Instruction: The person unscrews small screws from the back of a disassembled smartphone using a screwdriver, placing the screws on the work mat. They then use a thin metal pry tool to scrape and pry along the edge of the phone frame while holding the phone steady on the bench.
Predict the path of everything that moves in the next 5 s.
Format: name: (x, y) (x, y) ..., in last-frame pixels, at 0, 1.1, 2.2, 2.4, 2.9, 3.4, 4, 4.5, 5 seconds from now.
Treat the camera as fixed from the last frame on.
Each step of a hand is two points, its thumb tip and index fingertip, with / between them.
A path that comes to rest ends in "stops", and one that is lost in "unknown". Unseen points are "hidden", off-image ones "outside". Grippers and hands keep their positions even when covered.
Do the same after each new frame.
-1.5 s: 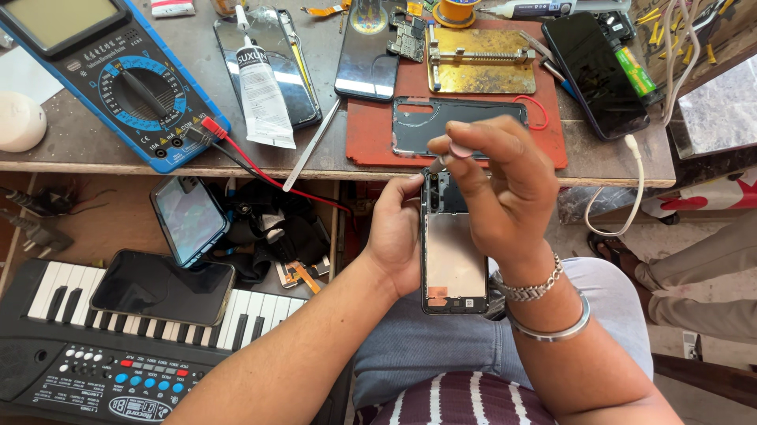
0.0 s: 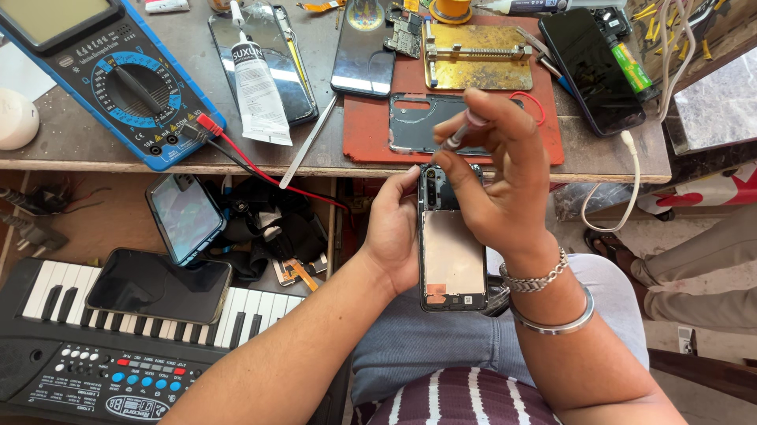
silver screwdriver with pink cap: (459, 136) (566, 98) (470, 140) (468, 141) (460, 165) (455, 172) (450, 167) (456, 165) (452, 159)
left hand: (415, 168)/(468, 173) (415, 167)/(482, 175) (417, 168)/(453, 166) (416, 168)/(457, 163) (415, 169)/(473, 172) stops
right hand: (434, 153)/(473, 92) (525, 114)/(556, 91) (440, 171)/(505, 90) (441, 172)/(501, 96) (426, 173)/(465, 140) (431, 177)/(452, 144) (464, 174)/(469, 134) (443, 169)/(466, 128) (452, 164)/(472, 123)

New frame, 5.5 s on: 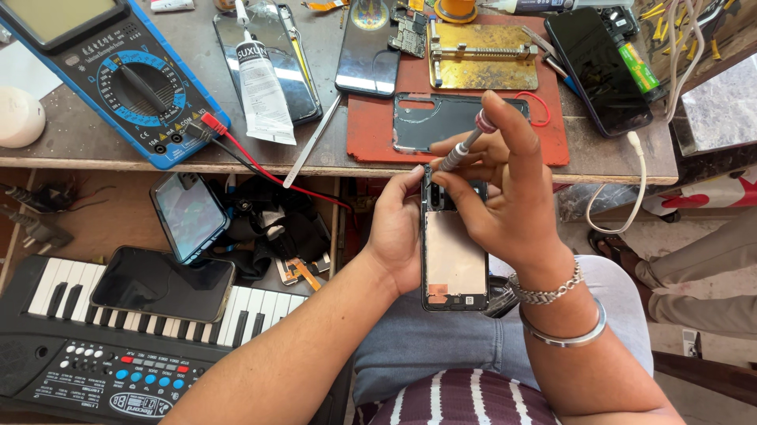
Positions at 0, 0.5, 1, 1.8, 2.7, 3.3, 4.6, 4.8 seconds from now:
silver screwdriver with pink cap: (464, 146) (519, 122) (461, 167) (461, 180) (457, 188) (461, 182) (461, 193) (460, 192)
right hand: (442, 177)/(486, 92) (483, 153)/(597, 69) (445, 202)/(483, 113) (448, 188)/(464, 164) (447, 220)/(464, 163) (470, 185)/(473, 133) (452, 194)/(465, 151) (460, 194)/(465, 148)

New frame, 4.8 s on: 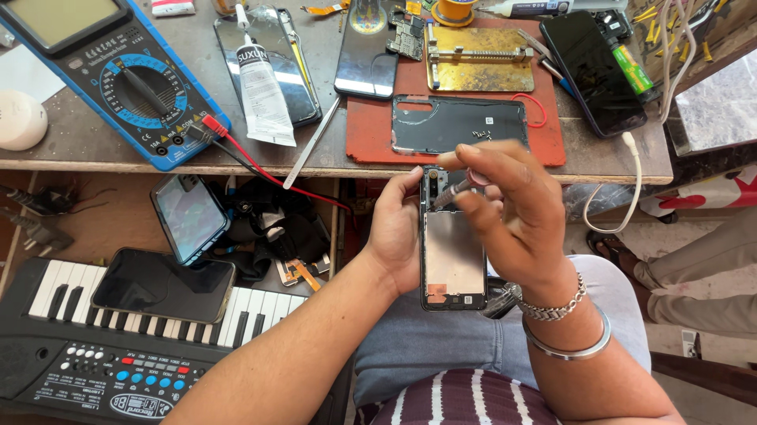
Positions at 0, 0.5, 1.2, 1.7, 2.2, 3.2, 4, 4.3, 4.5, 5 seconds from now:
silver screwdriver with pink cap: (458, 190) (456, 185) (461, 178) (466, 176) (574, 112) (578, 138) (528, 180) (528, 180) (525, 198) (525, 187)
left hand: (419, 169)/(478, 178) (417, 172)/(472, 163) (419, 172)/(487, 183) (418, 168)/(469, 178) (417, 172)/(485, 178) (417, 169)/(484, 175) (419, 168)/(484, 172) (419, 168)/(483, 171) (418, 169)/(479, 171) (418, 166)/(486, 173)
right hand: (457, 193)/(463, 147) (439, 194)/(457, 140) (433, 201)/(474, 123) (441, 206)/(491, 122) (523, 126)/(637, 69) (534, 144)/(640, 80) (508, 200)/(581, 139) (507, 200)/(578, 137) (519, 214)/(556, 170) (493, 210)/(569, 149)

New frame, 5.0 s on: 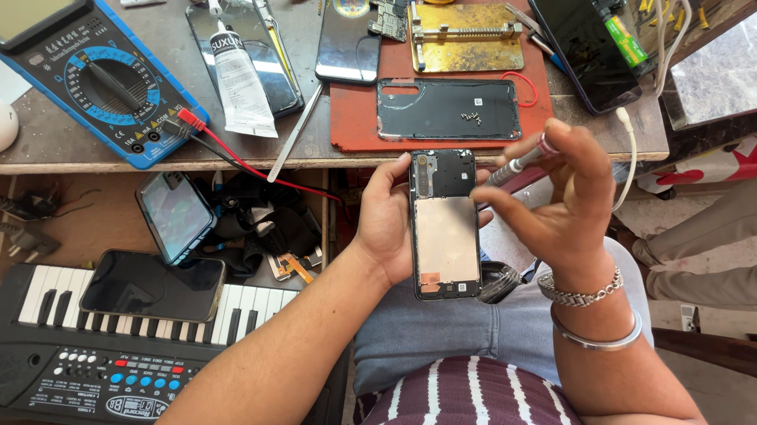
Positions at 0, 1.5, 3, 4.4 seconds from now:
opened smartphone without back cover: (445, 224) (445, 224) (563, 108) (563, 97)
silver screwdriver with pink cap: (513, 169) (571, 143) (615, 129) (643, 131)
small black camera cover bracket: (425, 175) (426, 175) hidden (492, 109)
left hand: (405, 152)/(474, 157) (407, 154)/(476, 158) (401, 141)/(460, 168) (403, 145)/(469, 161)
right hand: (483, 194)/(556, 126) (538, 169)/(662, 84) (572, 156)/(596, 157) (585, 143)/(611, 139)

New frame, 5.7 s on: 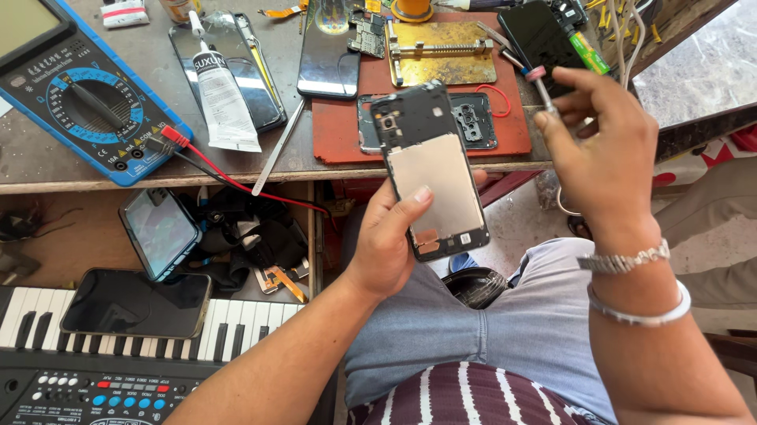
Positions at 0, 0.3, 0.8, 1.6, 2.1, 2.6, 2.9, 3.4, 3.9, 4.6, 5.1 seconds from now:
opened smartphone without back cover: (431, 171) (438, 177) (454, 187) (468, 207) (472, 217) (476, 235) (471, 225) (472, 235) (468, 230) (472, 233) (474, 215)
silver screwdriver with pink cap: (548, 104) (527, 83) (532, 98) stops
left hand: (425, 192)/(453, 157) (423, 187)/(463, 163) (425, 188)/(478, 177) (429, 187)/(492, 207) (439, 198)/(494, 231) (452, 212)/(504, 244) (440, 199)/(498, 227) (446, 207)/(503, 236) (435, 199)/(499, 231) (438, 203)/(499, 237) (380, 174)/(480, 182)
right hand: (544, 117)/(558, 84) (528, 100)/(535, 88) (536, 135)/(527, 142) (544, 149)/(517, 133) (537, 155)/(527, 154) (521, 158)/(538, 173) (525, 157)/(524, 161) (517, 161)/(515, 176) (519, 164)/(509, 166) (526, 156)/(515, 171) (542, 156)/(527, 154)

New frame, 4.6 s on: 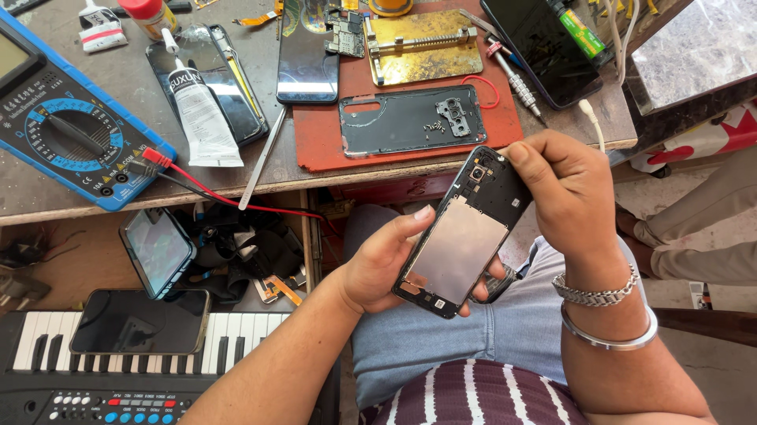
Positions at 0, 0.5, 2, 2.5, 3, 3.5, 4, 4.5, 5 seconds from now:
opened smartphone without back cover: (465, 231) (465, 214) (357, 231) (356, 231) (351, 238) (350, 234) (347, 229) (345, 228) (340, 228)
left hand: (426, 204)/(493, 233) (359, 181)/(468, 180) (434, 224)/(411, 165) (435, 227)/(407, 165) (426, 225)/(414, 173) (427, 226)/(401, 164) (415, 224)/(418, 174) (421, 227)/(423, 217) (411, 228)/(401, 165)
right hand: (515, 148)/(507, 164) (532, 147)/(518, 145) (440, 194)/(442, 190) (447, 200)/(441, 198) (432, 197)/(432, 191) (443, 197)/(434, 183) (428, 205)/(434, 202) (422, 201)/(430, 200) (430, 206)/(428, 202)

